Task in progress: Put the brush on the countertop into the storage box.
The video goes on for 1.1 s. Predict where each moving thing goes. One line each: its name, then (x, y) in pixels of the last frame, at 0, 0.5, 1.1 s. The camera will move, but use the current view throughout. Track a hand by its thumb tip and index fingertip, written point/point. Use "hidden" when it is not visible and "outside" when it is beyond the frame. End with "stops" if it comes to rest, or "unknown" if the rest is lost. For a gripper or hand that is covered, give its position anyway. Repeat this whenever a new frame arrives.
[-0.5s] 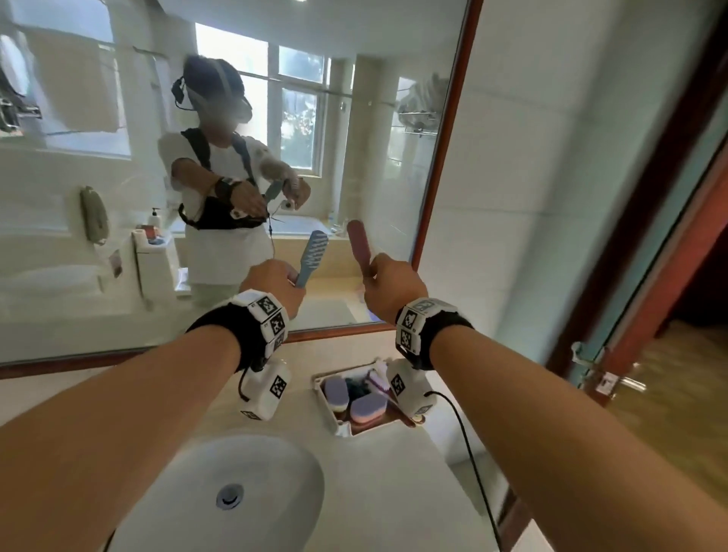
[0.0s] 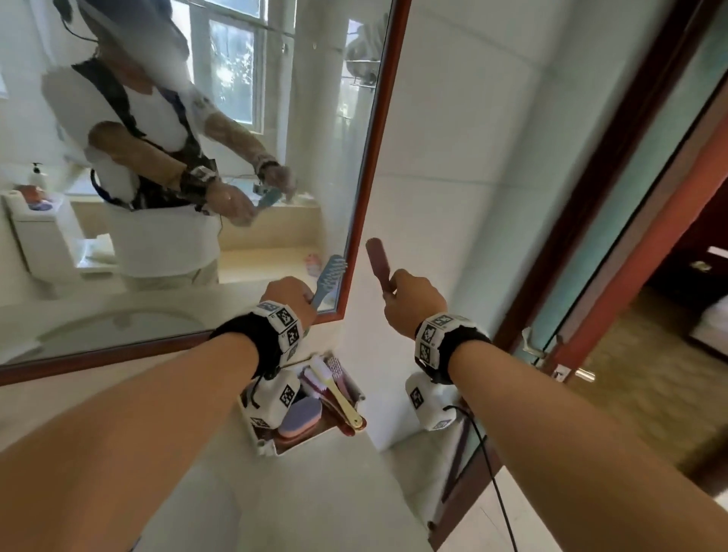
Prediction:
light blue brush: (328, 280) (334, 309) (320, 368)
dusty pink brush: (380, 265) (360, 299) (343, 353)
left hand: (312, 310)/(311, 315) (326, 333)/(326, 341) (323, 389)/(322, 388)
right hand: (388, 293)/(392, 290) (370, 316)/(372, 315) (349, 365)/(353, 367)

